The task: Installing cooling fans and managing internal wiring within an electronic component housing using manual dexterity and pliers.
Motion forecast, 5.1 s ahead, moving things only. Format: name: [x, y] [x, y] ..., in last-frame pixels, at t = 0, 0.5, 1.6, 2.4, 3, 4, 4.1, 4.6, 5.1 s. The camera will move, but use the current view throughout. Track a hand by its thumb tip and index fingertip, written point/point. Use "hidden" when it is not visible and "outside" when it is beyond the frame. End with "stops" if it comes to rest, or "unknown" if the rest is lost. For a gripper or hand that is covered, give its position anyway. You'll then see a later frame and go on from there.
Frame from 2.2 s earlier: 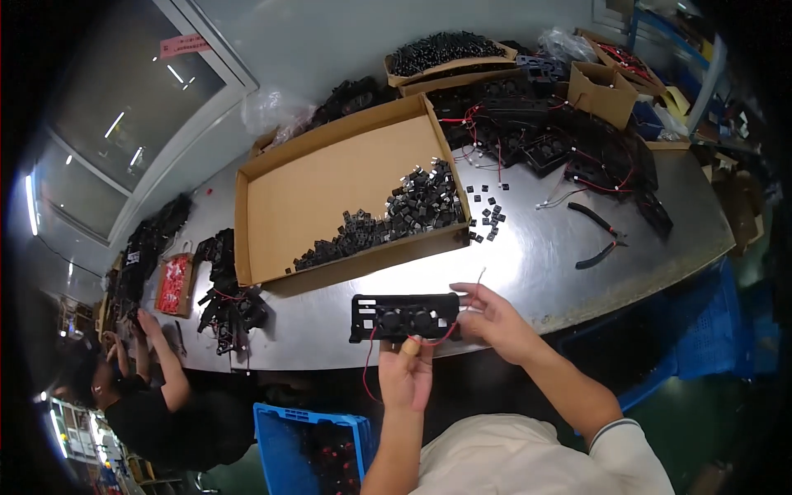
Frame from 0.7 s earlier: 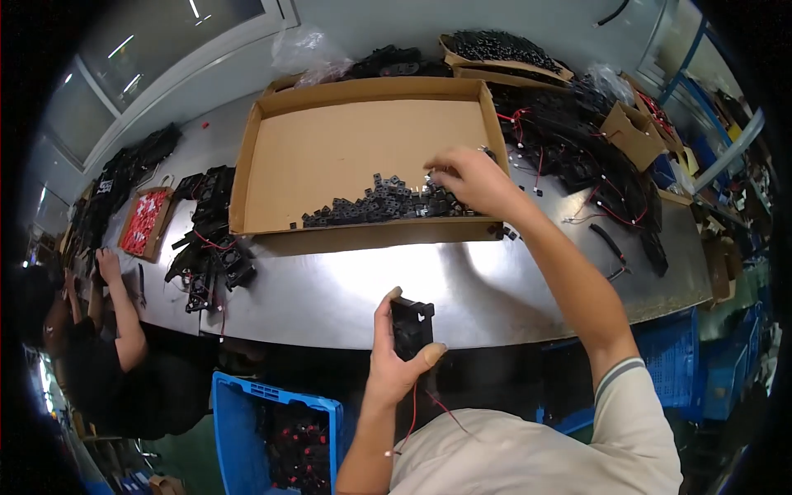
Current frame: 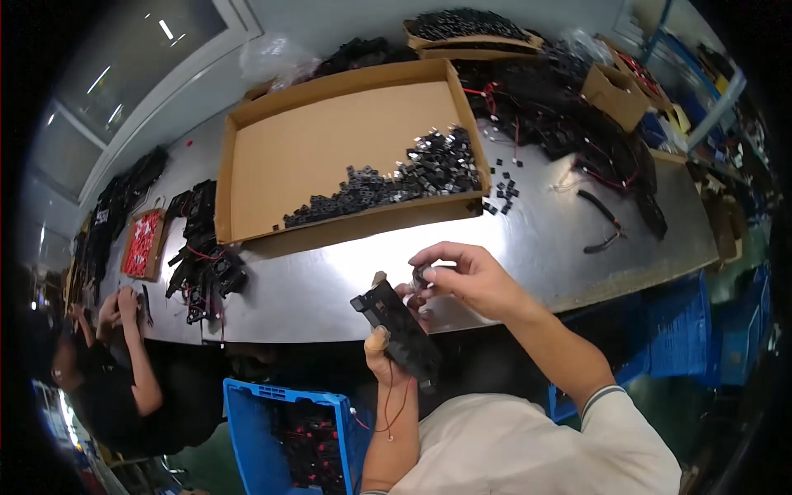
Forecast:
black dual-fan housing with red wires: [398, 332] [425, 321] [452, 291] stops
small black plug with metal prongs: [420, 278] [450, 293] [477, 285] hidden hidden hidden hidden hidden hidden
left hand: [377, 332]/[383, 275] [412, 318]/[413, 275] [460, 311]/[451, 262] [453, 319]/[452, 269] stops
right hand: [428, 268]/[414, 251] [463, 301]/[454, 283] [482, 294]/[479, 285] [452, 280]/[444, 263] [476, 279]/[471, 270] [484, 292]/[484, 285] [481, 294]/[481, 288] stops

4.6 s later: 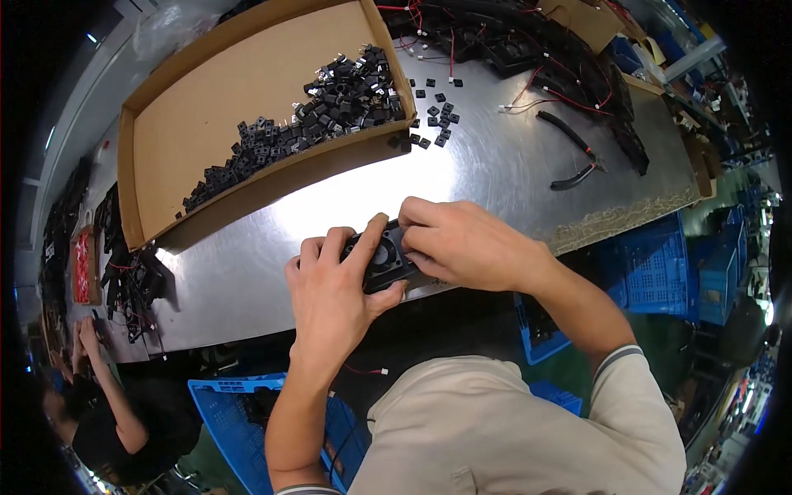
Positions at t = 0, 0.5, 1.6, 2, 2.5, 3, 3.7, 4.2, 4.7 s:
right hand: [419, 258]/[419, 246] [418, 259]/[419, 246] [418, 249]/[418, 238] [421, 250]/[417, 237] [421, 250]/[420, 237] [380, 261]/[370, 233] [427, 147]/[430, 135] [423, 251]/[420, 235] [420, 253]/[417, 238]

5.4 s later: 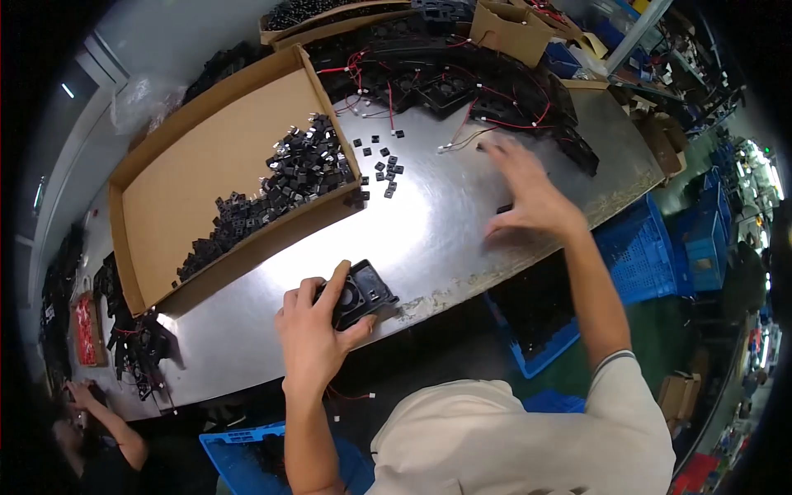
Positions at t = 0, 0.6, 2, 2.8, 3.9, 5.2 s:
black dual-fan housing with red wires: [350, 297] [354, 293] [358, 291] [355, 293] [359, 275] [367, 299]
black-handled pliers: [510, 188] [472, 216] [403, 276] [394, 285] [384, 298] [371, 286]
left hand: [366, 322]/[346, 268] [370, 318]/[351, 264] [371, 315]/[351, 261] [374, 318]/[352, 263] [354, 311]/[381, 258] [386, 319]/[357, 266]
right hand: [485, 235]/[482, 155] [539, 173]/[466, 178] [483, 248]/[374, 243] [471, 272]/[373, 253] [401, 325]/[365, 332] [414, 292]/[351, 262]

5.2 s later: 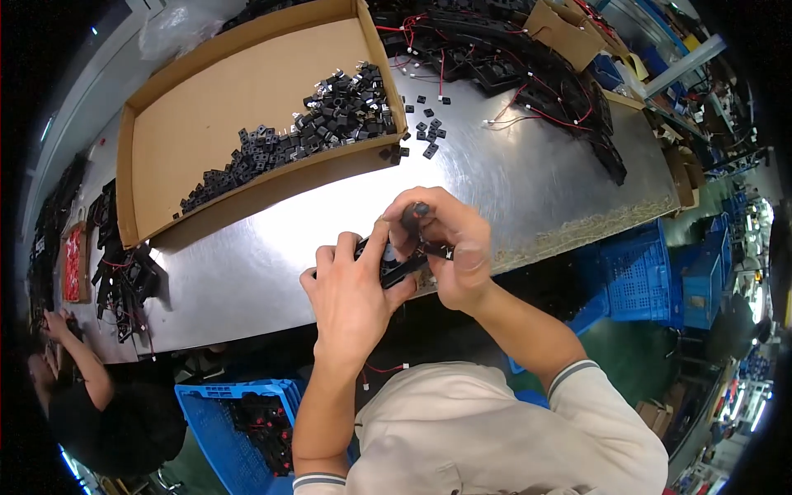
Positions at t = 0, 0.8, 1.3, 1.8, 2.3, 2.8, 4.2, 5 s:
black dual-fan housing with red wires: [386, 260] [381, 236] [388, 250] [387, 256] [386, 248] [384, 249] [367, 261] hidden
black-handled pliers: [423, 236] [445, 270] [466, 213] [448, 229] [480, 290] [474, 258] [433, 185] [551, 182]
left hand: [402, 285]/[383, 223] [387, 273]/[409, 215] [397, 281]/[386, 219] [400, 284]/[387, 221] [400, 279]/[384, 220] [402, 277]/[383, 219] [387, 286]/[360, 227] [354, 365]/[361, 334]
right hand: [476, 247]/[388, 213] [504, 277]/[424, 321] [564, 191]/[419, 172] [539, 211]/[407, 189] [547, 347]/[448, 270] [585, 292]/[452, 223] [465, 131]/[402, 143] [533, 218]/[532, 183]

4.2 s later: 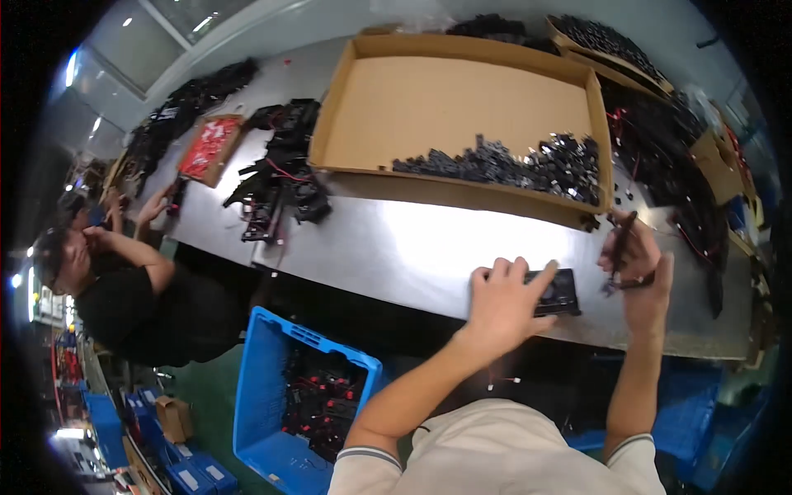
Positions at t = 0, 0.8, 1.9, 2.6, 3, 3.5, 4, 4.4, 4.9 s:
black dual-fan housing with red wires: hidden hidden [732, 230] [550, 306] [554, 337] [526, 280] [531, 297] [521, 377] [527, 368]
black-handled pliers: [625, 260] [675, 293] [677, 303] stops
left hand: [543, 319]/[548, 263] [483, 371]/[494, 349] [541, 386]/[568, 373] [505, 341]/[511, 309] [531, 340]/[547, 292] [499, 296]/[478, 258] [535, 334]/[560, 249] [529, 382]/[548, 338] [523, 400]/[535, 325]
right hand: [665, 235]/[608, 217] [652, 316]/[662, 288] [738, 266]/[726, 244] [588, 320]/[589, 296] [569, 336]/[567, 314] [576, 283]/[568, 263] [549, 302]/[544, 280] [576, 242]/[572, 226] [543, 154]/[538, 144]

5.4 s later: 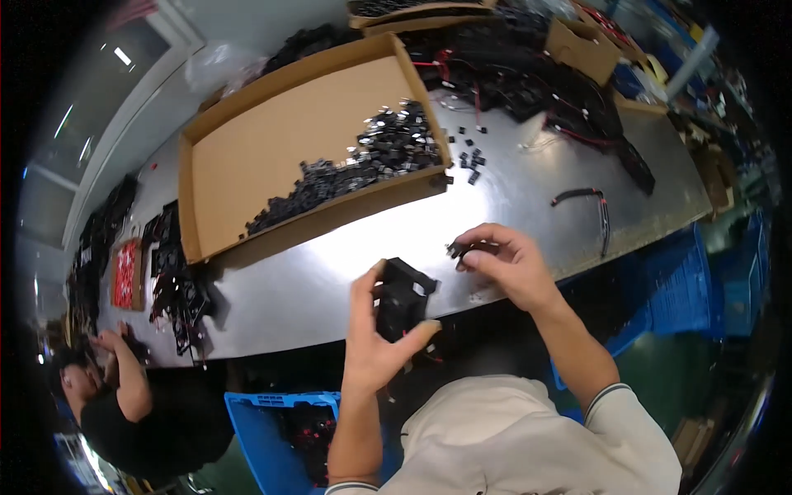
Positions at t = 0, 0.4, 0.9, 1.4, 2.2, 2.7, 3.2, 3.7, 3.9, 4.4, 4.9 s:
black dual-fan housing with red wires: [401, 303] [412, 310] [431, 278] [430, 272] stops
small black plug with metal prongs: [459, 250] [427, 287] [461, 271] hidden hidden hidden hidden hidden hidden hidden hidden
left hand: [428, 325]/[380, 265] [402, 316]/[393, 268] [444, 303]/[434, 262] [445, 300]/[431, 246] [440, 299]/[435, 242] [440, 300]/[433, 241] [439, 301]/[431, 244] [437, 300]/[431, 242] [436, 297]/[432, 239] [440, 300]/[437, 242] [443, 300]/[439, 241]
right hand: [467, 258]/[454, 240] [448, 296]/[434, 278] [468, 283]/[454, 258] [462, 271]/[459, 264] [466, 272]/[466, 265] stops

